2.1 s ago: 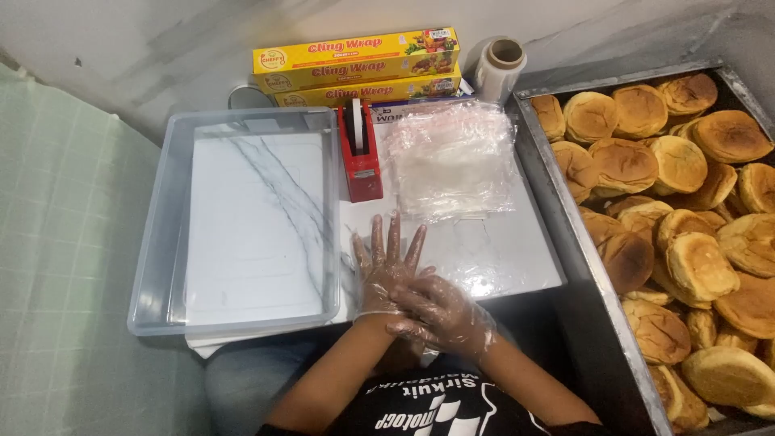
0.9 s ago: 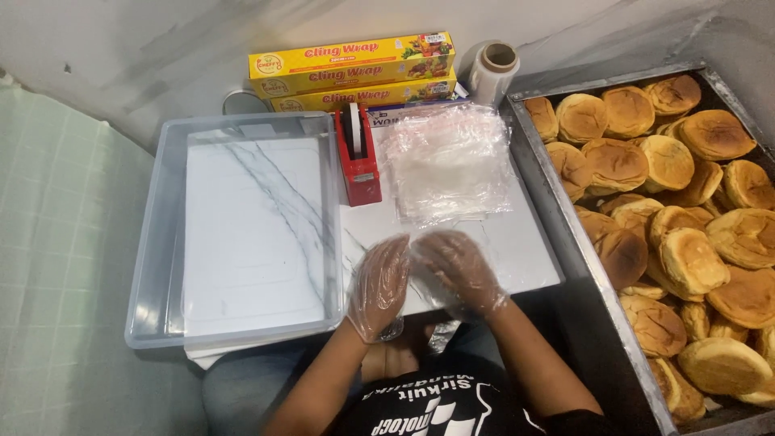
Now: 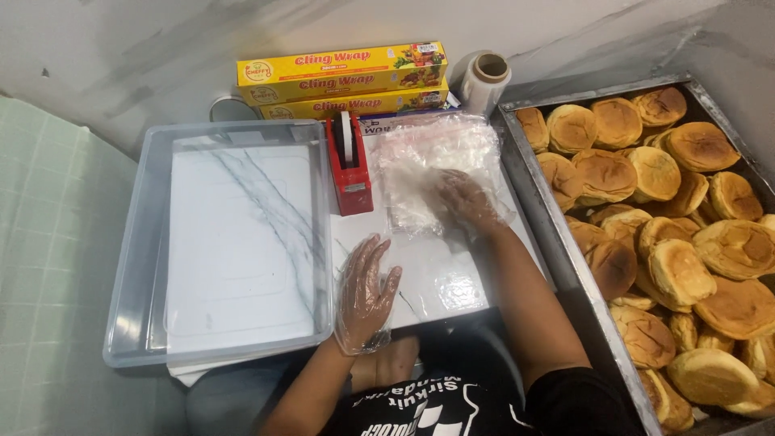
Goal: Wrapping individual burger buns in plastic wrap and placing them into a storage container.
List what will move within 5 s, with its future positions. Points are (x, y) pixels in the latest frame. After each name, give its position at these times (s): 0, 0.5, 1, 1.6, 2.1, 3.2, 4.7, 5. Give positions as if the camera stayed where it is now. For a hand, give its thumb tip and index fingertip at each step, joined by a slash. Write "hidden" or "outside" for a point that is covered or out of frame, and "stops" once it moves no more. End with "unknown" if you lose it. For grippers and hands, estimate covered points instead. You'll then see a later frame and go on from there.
clear plastic bag: (434, 182) (523, 163) (388, 268) (407, 235) (436, 192) (352, 282) (312, 283) (440, 281)
left hand: (399, 270)/(387, 243) (394, 275)/(393, 246) (385, 285)/(384, 236) (366, 255)/(381, 241) (375, 260)/(387, 239) (365, 301)/(366, 265) (335, 314)/(344, 273) (400, 316)/(406, 281)
right hand: (422, 189)/(420, 180) (532, 188)/(528, 156) (405, 322)/(386, 305) (453, 275)/(436, 254) (444, 204)/(422, 193) (425, 300)/(406, 252) (351, 213)/(309, 133) (462, 246)/(454, 223)

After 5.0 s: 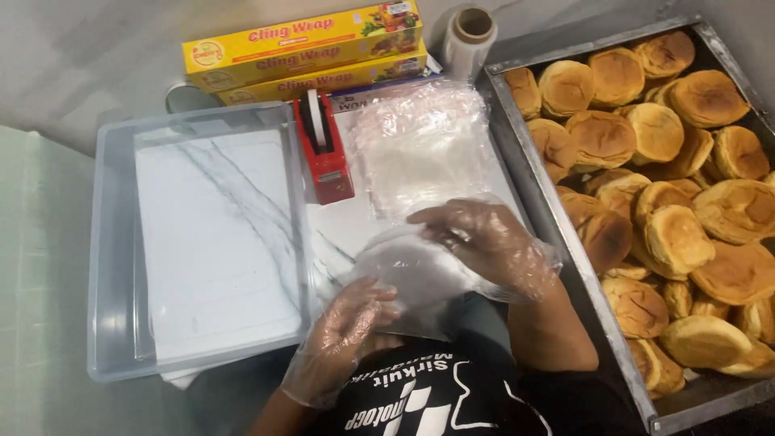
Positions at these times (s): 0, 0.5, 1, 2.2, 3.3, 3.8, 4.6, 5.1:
clear plastic bag: (409, 276) (440, 280) (435, 283) (416, 289) (394, 273) (392, 274) (381, 261) (384, 262)
left hand: (375, 316)/(378, 277) (394, 296)/(391, 276) (393, 295)/(392, 279) (392, 310)/(409, 294) (415, 312)/(413, 292) (395, 318)/(406, 297) (388, 302)/(386, 281) (374, 295)/(379, 271)
right hand: (426, 237)/(411, 218) (466, 270)/(495, 246) (470, 279)/(473, 276) (438, 310)/(417, 285) (440, 255)/(400, 244) (422, 288)/(387, 267) (394, 288)/(374, 255) (545, 324)/(527, 290)

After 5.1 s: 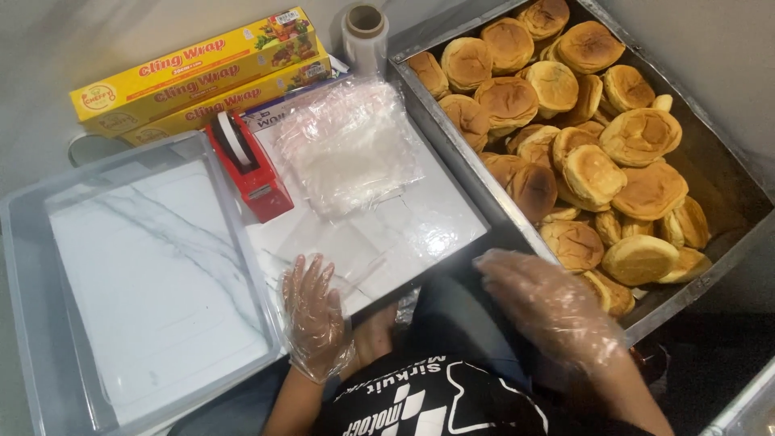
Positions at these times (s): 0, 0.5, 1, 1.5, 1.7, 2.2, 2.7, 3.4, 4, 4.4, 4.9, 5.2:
dark-topped burger bun: (533, 191) (529, 190) (559, 191) (423, 310) (394, 288) (357, 264) (372, 255) (344, 295) (338, 290) (366, 294) (360, 285) (347, 277)
clear plastic bag: (335, 257) (338, 257) (337, 258) (333, 262) (335, 263) (354, 256) (369, 251) (367, 275) (350, 267) (366, 273) (361, 278) (352, 277)
left hand: (330, 291)/(331, 267) (328, 291)/(325, 265) (326, 294)/(319, 267) (334, 294)/(327, 263) (358, 302)/(349, 272) (396, 324)/(399, 295) (310, 336)/(314, 318) (332, 302)/(324, 292) (309, 297)/(307, 282) (326, 312)/(296, 275) (325, 302)/(335, 296) (316, 302)/(326, 296)
right hand: (495, 288)/(472, 259) (548, 204)/(510, 164) (579, 202)/(575, 181) (426, 308)/(420, 276) (401, 281)/(414, 257) (391, 280)/(386, 261) (402, 271)/(389, 252) (402, 240)/(398, 230) (364, 286)/(358, 247) (402, 261)/(381, 240) (386, 251)/(380, 243) (393, 262)/(386, 259)

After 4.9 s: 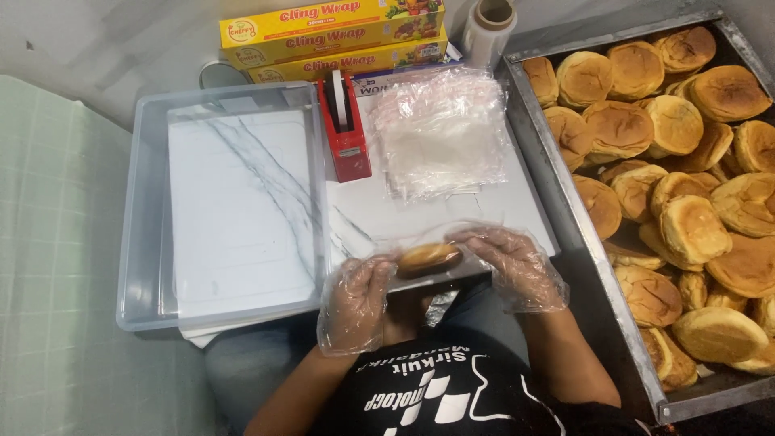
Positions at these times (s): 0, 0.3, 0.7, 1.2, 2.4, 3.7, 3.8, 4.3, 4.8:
dark-topped burger bun: (427, 259) (414, 249) (414, 257) (417, 257) (418, 258) (419, 247) (428, 245) (390, 297) (396, 308)
clear plastic bag: (427, 254) (417, 252) (416, 267) (419, 261) (419, 258) (414, 248) (425, 242) (390, 293) (396, 305)
left hand: (390, 265)/(398, 263) (378, 263)/(387, 262) (397, 303)/(405, 286) (391, 297)/(398, 295) (390, 275)/(378, 294) (388, 293)/(356, 248) (391, 302)/(338, 244) (396, 307)/(397, 287) (400, 307)/(400, 289)
right hand: (459, 236)/(452, 228) (460, 249)/(453, 246) (456, 284)/(453, 284) (453, 282)/(450, 277) (452, 251)/(459, 243) (439, 229)/(407, 217) (436, 256)/(423, 222) (398, 309)/(393, 254) (413, 279)/(410, 243)

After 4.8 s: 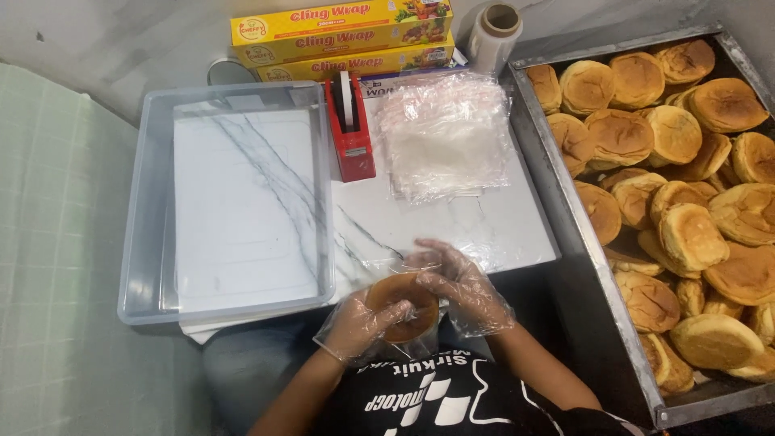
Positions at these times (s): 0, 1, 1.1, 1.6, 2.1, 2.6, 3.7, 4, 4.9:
dark-topped burger bun: (402, 306) (404, 294) (403, 293) (396, 289) (244, 240) (208, 120) (203, 105) stops
clear plastic bag: (402, 304) (407, 294) (405, 293) (398, 289) (243, 237) (211, 121) (203, 107) stops
left hand: (406, 306)/(405, 288) (411, 297)/(400, 275) (407, 296)/(395, 274) (401, 302)/(388, 279) (259, 257)/(229, 227) (206, 136)/(203, 114) (189, 131)/(132, 123) (211, 155)/(157, 116) (423, 248)/(419, 226)
right hand: (421, 278)/(417, 243) (430, 238)/(427, 223) (436, 235)/(437, 216) (416, 324)/(410, 304) (438, 313)/(420, 280) (441, 302)/(427, 269) (448, 299)/(432, 268) (476, 293)/(467, 262) (462, 177)/(461, 164)

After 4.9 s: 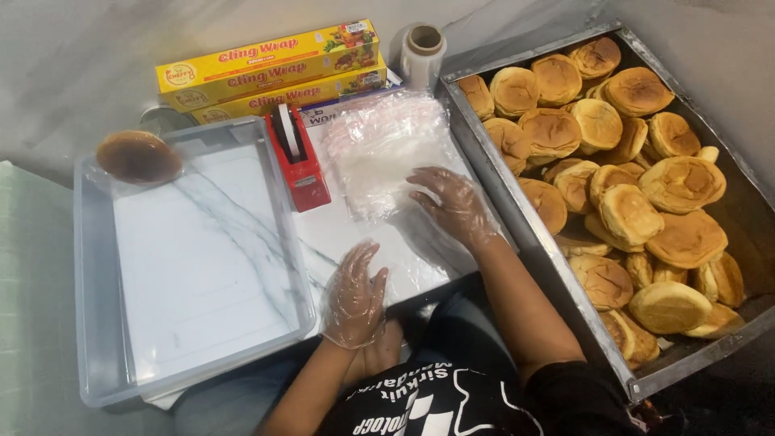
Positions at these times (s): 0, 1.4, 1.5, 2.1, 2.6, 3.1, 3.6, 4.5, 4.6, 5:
golden burger bun: (630, 214) (630, 214) (630, 214) (630, 214) (630, 214) (630, 214) (630, 214) (642, 205) (653, 197) (639, 254)
clear plastic bag: (397, 172) (416, 285) (411, 289) (411, 305) (400, 279) (385, 261) (377, 255) stops
left hand: (384, 269)/(376, 248) (381, 325)/(410, 291) (380, 331)/(411, 294) (413, 333)/(396, 284) (392, 350)/(400, 342) (394, 341)/(389, 302) (356, 291)/(363, 267) (355, 287)/(362, 263) (356, 286)/(361, 261) (364, 277)/(369, 251)
right hand: (411, 194)/(408, 182) (427, 298)/(433, 257) (422, 306)/(426, 265) (437, 307)/(416, 316) (398, 329)/(385, 318) (382, 331)/(359, 292) (569, 305)/(570, 270) (636, 227)/(642, 212) (644, 218)/(652, 206) (658, 268)/(641, 222)

